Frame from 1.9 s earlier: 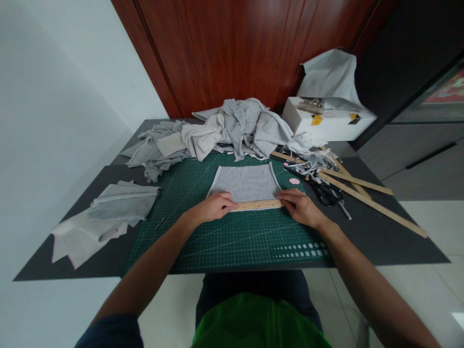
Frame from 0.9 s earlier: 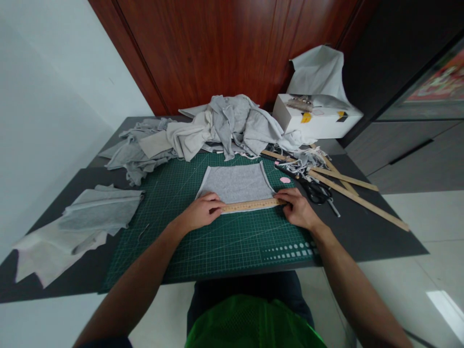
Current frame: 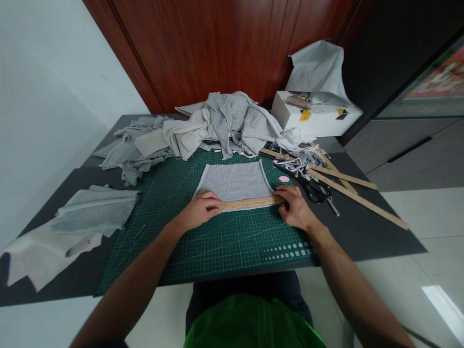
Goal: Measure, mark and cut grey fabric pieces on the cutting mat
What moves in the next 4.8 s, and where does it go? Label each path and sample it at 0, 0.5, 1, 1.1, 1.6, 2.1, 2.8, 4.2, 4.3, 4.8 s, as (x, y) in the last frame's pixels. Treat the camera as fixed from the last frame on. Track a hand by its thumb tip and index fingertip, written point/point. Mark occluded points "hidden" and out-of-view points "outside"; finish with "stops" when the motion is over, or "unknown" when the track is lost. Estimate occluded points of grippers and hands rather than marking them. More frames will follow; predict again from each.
short wooden ruler: (245, 204) (240, 206) (238, 207) (238, 207) (239, 206) (240, 206) (240, 206) (214, 194) stops
left hand: (220, 210)/(225, 207) (209, 202)/(214, 200) (189, 202)/(195, 194) stops
right hand: (282, 205)/(272, 195) (248, 210)/(240, 209) (249, 212)/(240, 209) (250, 212)/(239, 209) (252, 212)/(241, 208) (253, 209)/(242, 205) (254, 206)/(248, 203) (215, 196)/(214, 188) (213, 197)/(212, 193) (213, 194)/(209, 192)

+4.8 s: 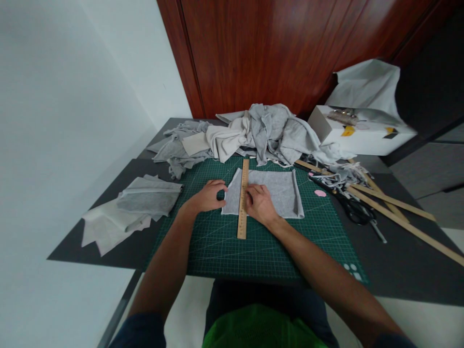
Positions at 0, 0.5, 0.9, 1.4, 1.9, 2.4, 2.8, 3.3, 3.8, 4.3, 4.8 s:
short wooden ruler: (244, 195) (238, 195) (237, 195) (235, 194) (231, 193) (233, 193) (232, 193) (233, 192) (240, 189) (247, 195) (242, 194)
left hand: (223, 202)/(227, 194) (227, 199)/(227, 194) (238, 192)/(243, 186) (237, 197)/(241, 187) (233, 197)/(235, 181) (235, 194)/(234, 189) (236, 189)/(233, 191) (233, 187)/(235, 192) (239, 182)/(242, 183) (244, 184)/(247, 192) (239, 190)/(239, 190)

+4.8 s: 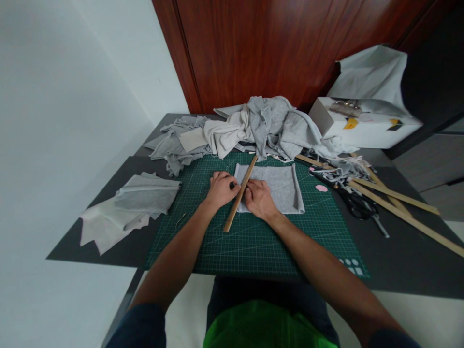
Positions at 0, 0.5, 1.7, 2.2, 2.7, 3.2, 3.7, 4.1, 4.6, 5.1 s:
short wooden ruler: (241, 190) (239, 191) (244, 193) (254, 194) (254, 194) (244, 195) (236, 193) (238, 194) (232, 192) (228, 192)
left hand: (239, 186)/(238, 186) (233, 186)/(238, 187) (233, 188)/(237, 187) (234, 192)/(237, 187) (231, 190)/(235, 186) (241, 196)/(242, 181) (233, 197)/(235, 180) (236, 198)/(238, 181) (230, 196)/(231, 178) (227, 196)/(229, 178)
right hand: (247, 189)/(241, 186) (244, 191)/(243, 182) (246, 190)/(242, 183) (249, 190)/(244, 187) (255, 196)/(247, 185) (249, 192)/(241, 188) stops

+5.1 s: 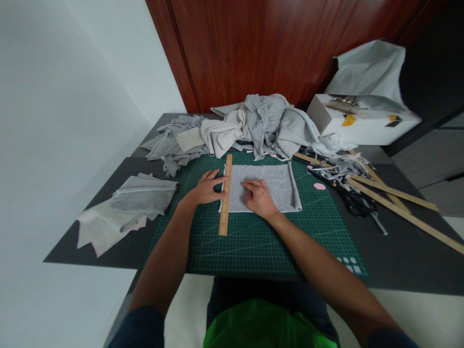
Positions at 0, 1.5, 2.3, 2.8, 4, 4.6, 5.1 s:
pink tailor's chalk: (319, 187) (319, 187) (319, 187) (316, 183) (241, 179) (225, 187) (226, 187)
right hand: (249, 193)/(240, 185) (250, 194)/(239, 186) (249, 193)/(239, 186) (312, 183)/(307, 178) (240, 178)/(243, 178) (230, 185)/(229, 179) (230, 188)/(225, 179)

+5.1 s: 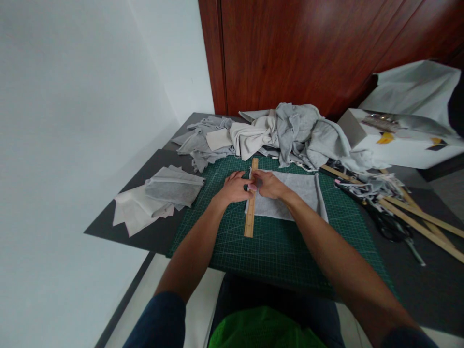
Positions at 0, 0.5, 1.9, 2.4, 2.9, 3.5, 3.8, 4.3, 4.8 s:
pink tailor's chalk: (252, 188) (251, 187) hidden (252, 167) (251, 166) (252, 171) (251, 164) (252, 167) (251, 170)
right hand: (253, 189)/(249, 180) (250, 199)/(249, 180) stops

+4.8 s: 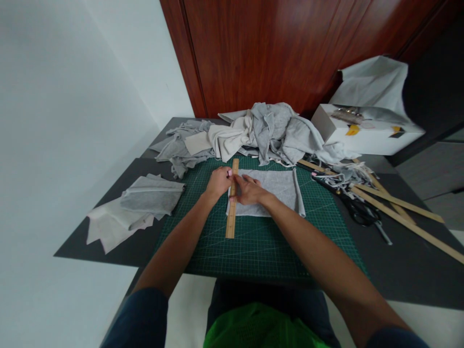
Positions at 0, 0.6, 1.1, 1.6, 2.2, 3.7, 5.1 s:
left hand: (229, 176)/(232, 175) (229, 173)/(233, 175) (230, 170)/(232, 172) (230, 175)/(233, 177) (229, 179)/(232, 182) (228, 189)/(231, 193) (228, 196)/(231, 200)
right hand: (232, 201)/(232, 176) (232, 201)/(232, 175) (232, 201)/(232, 175) (233, 202)/(233, 176) (234, 201)/(232, 178) (232, 200)/(230, 186) (231, 213)/(228, 192)

